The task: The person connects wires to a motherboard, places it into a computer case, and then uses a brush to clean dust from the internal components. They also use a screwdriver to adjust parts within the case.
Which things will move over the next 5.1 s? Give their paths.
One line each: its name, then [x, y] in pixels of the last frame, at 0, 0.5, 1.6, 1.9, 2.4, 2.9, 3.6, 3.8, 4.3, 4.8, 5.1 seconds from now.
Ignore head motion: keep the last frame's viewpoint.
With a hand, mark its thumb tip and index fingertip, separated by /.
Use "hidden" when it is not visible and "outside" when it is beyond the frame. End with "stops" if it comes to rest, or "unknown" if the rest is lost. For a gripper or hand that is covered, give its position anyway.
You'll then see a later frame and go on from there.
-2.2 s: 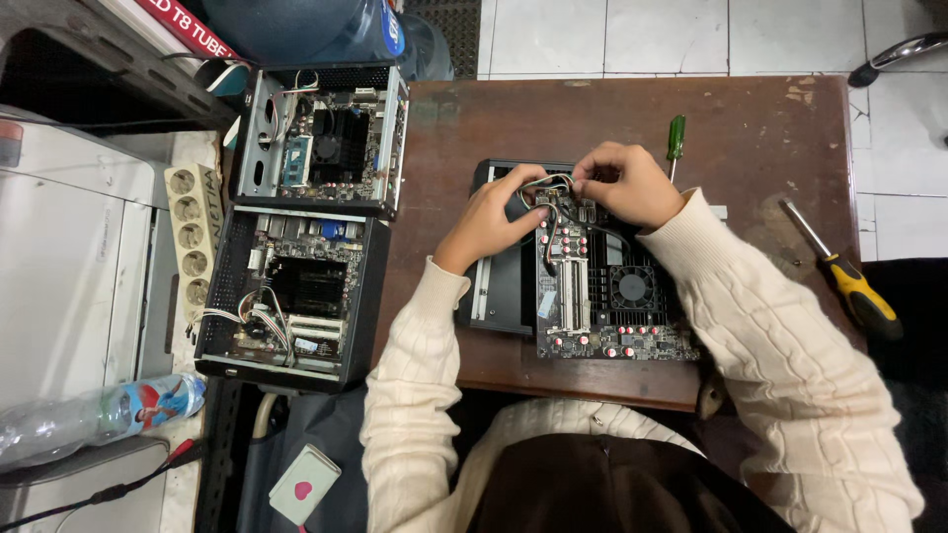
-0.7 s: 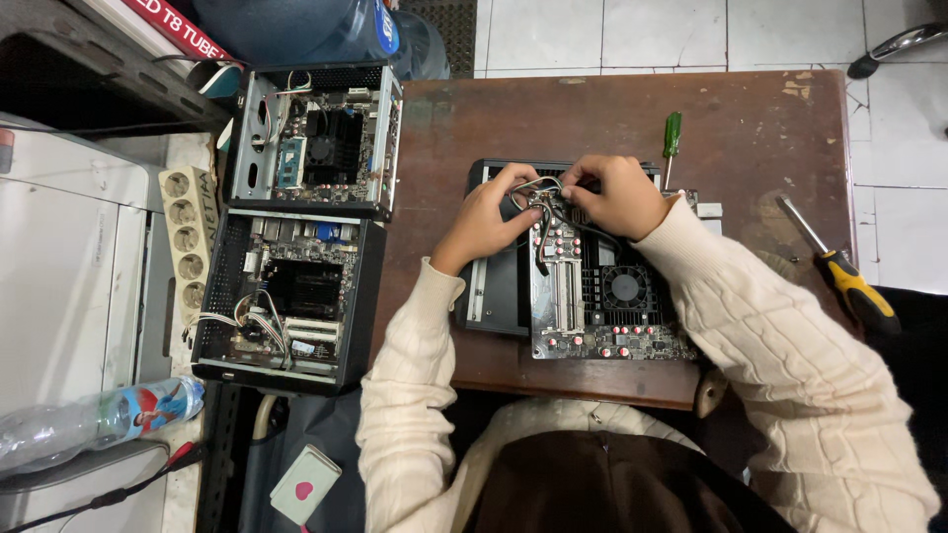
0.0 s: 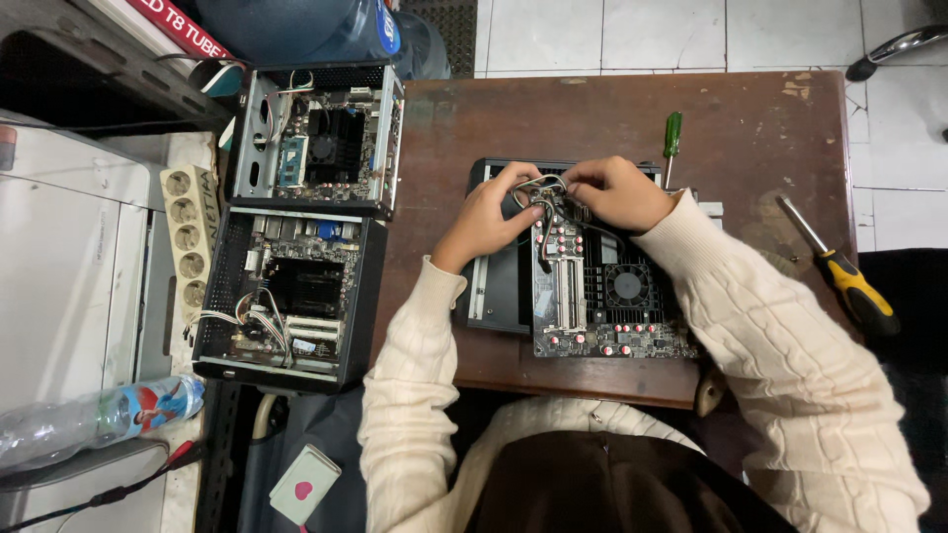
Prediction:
bundle of thin colored wires: [542, 187] [542, 185] [541, 185] [541, 188] [541, 191] [534, 187] [533, 192] [537, 194] [541, 193] [527, 199] [530, 198]
left hand: [543, 215]/[543, 180] [542, 214]/[542, 179] [542, 216]/[542, 181] [538, 216]/[541, 181] [536, 197]/[533, 192] [517, 182]/[531, 178] [518, 187]/[526, 187] [527, 189]/[535, 187] [535, 194]/[541, 186] [506, 214]/[519, 208] [513, 208]/[527, 203]
right hand: [565, 191]/[558, 189] [567, 188]/[559, 186] [571, 187]/[564, 186] [590, 174]/[566, 148] [622, 194]/[621, 171] [627, 196]/[626, 187] [657, 207]/[636, 171] [599, 237]/[563, 209] [591, 280]/[548, 245] [580, 237]/[553, 221] [582, 233]/[568, 236]

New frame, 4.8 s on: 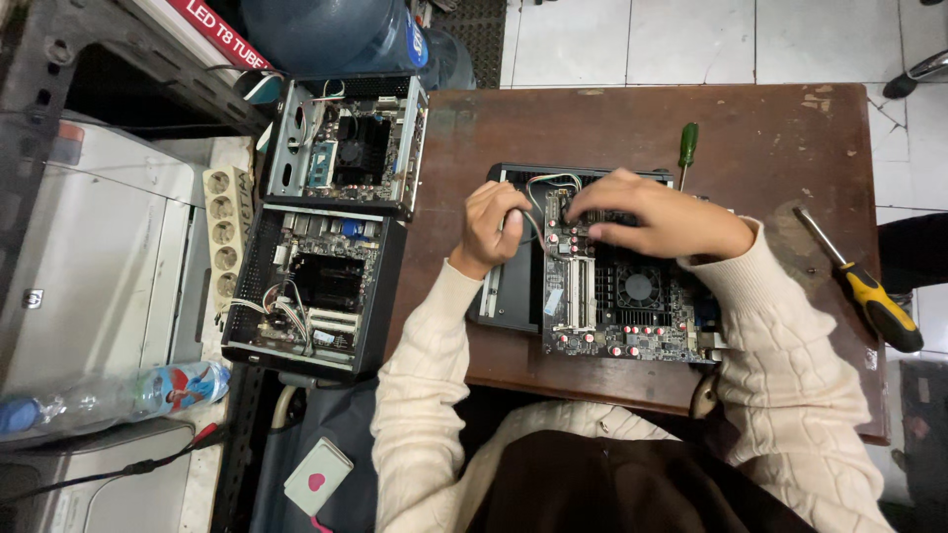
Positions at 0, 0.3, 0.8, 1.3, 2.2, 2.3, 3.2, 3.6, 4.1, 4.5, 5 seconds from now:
bundle of thin colored wires: [539, 198] [541, 196] [545, 198] [562, 182] [570, 191] [570, 192] [563, 186] stops
left hand: [519, 212]/[532, 207] [525, 205]/[539, 202] [532, 202]/[532, 204] [546, 213]/[519, 223] [557, 226]/[562, 223] stops
right hand: [588, 235]/[564, 220] [590, 229]/[576, 233] [592, 262]/[554, 252] [608, 194]/[587, 173] [616, 220]/[624, 213] [622, 214]/[627, 209] [587, 177]/[595, 179] [589, 182]/[604, 189] [585, 187]/[597, 183] [584, 183]/[590, 177] [589, 187]/[586, 186]

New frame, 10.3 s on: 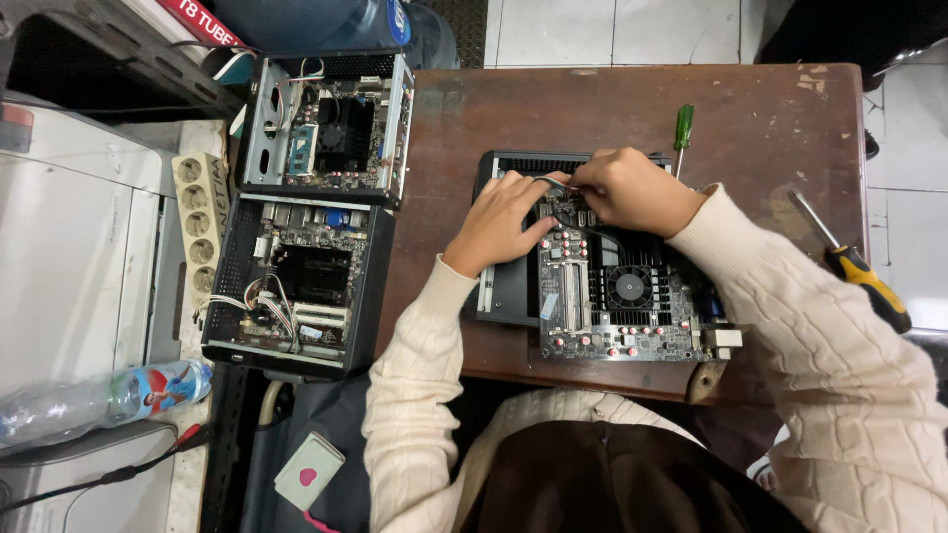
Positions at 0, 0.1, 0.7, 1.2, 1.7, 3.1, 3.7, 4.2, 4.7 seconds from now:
motherboard with black fan: [621, 275] [622, 275] [618, 276] [618, 276] [616, 277] [618, 278] [612, 276] [612, 276] [569, 244]
bundle of thin colored wires: [554, 181] [555, 180] [553, 181] [551, 174] [547, 178] [545, 186] [540, 179] [532, 165] [503, 156]
left hand: [555, 226]/[559, 183] [556, 226]/[562, 176] [551, 228]/[562, 178] [549, 221]/[545, 175] [550, 223]/[541, 184] [552, 214]/[551, 198] [514, 242]/[513, 158] [502, 194]/[511, 188] [506, 184]/[497, 185]
right hand: [586, 195]/[581, 192] [586, 197]/[581, 190] [582, 197]/[580, 199] [577, 191]/[576, 187] [571, 195]/[573, 193] [690, 222]/[683, 189] [659, 369]/[683, 306] [653, 369]/[684, 340] [598, 321]/[631, 301]

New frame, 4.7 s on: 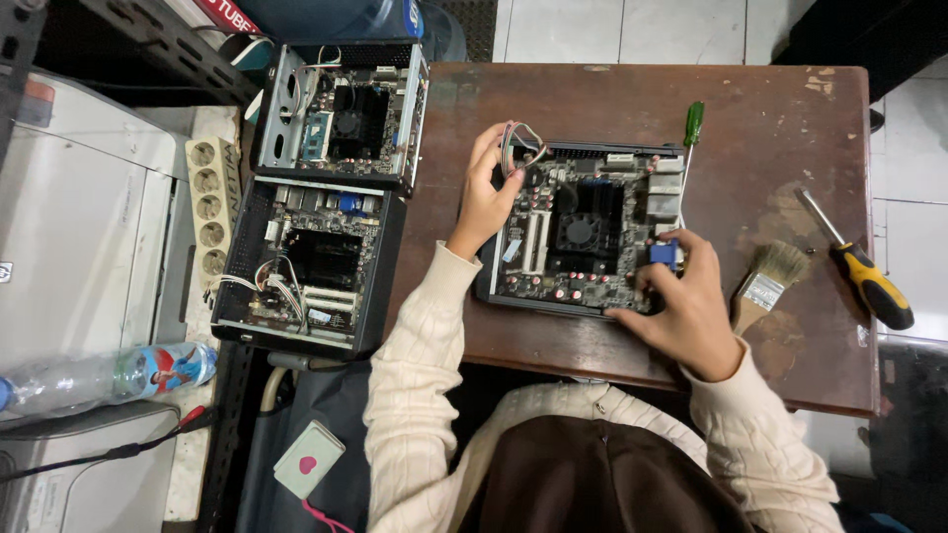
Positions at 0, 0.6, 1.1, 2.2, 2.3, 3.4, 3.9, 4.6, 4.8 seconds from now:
motherboard with black fan: [584, 231] [577, 246] [579, 246] [537, 230] [542, 220] [578, 170] [584, 171] stops
shallow black computer case: [578, 231] [578, 231] [578, 231] [536, 211] [547, 198] [585, 153] stops
bundle of thin colored wires: [520, 144] [523, 152] [532, 154] [593, 145] [610, 139] [659, 97] stops
left hand: [521, 172]/[512, 173] [522, 171]/[515, 165] [520, 165]/[502, 125] [467, 234]/[470, 181] [475, 207]/[464, 150] [566, 245]/[546, 217] [540, 253]/[533, 221] [535, 255]/[537, 230] [535, 256]/[533, 230]
right hand: [610, 308]/[644, 288] [607, 301]/[612, 261] [609, 300]/[611, 280] [655, 311]/[642, 289] [620, 275]/[612, 255] [602, 228]/[607, 205] [592, 243]/[598, 210] [597, 243]/[612, 215] [595, 242]/[615, 213]

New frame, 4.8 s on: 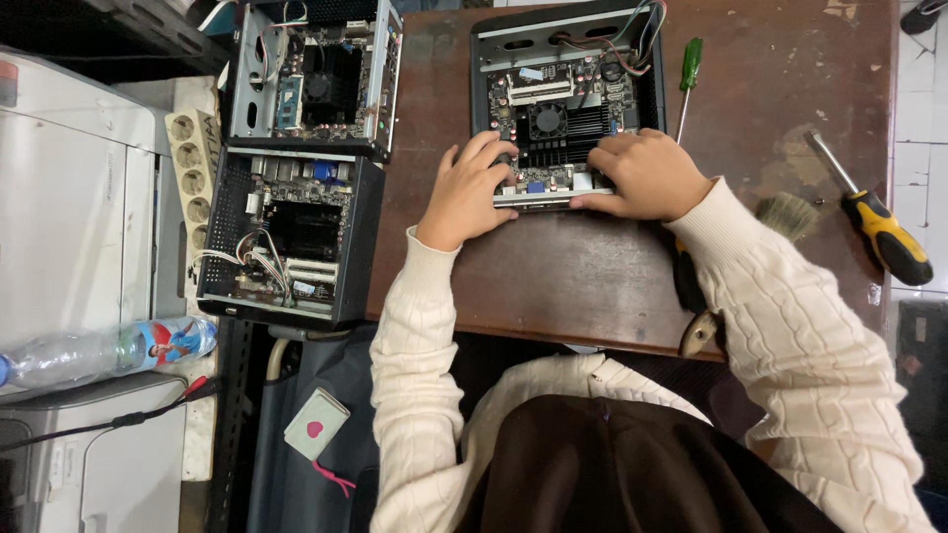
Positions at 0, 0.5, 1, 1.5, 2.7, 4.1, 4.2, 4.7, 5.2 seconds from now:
left hand: [513, 220]/[510, 192] [511, 222]/[514, 191] [507, 217]/[506, 194] [535, 211]/[531, 163] [607, 204]/[585, 180] [576, 209]/[551, 176] [572, 209]/[549, 176] [537, 164]/[519, 143] [551, 204]/[519, 192]
right hand: [575, 203]/[597, 170] [572, 204]/[600, 173] [573, 204]/[603, 176] [593, 174]/[610, 157] [611, 199]/[627, 190] [616, 204]/[619, 179] [610, 209]/[614, 186] [586, 190]/[615, 155] [567, 201]/[583, 177]

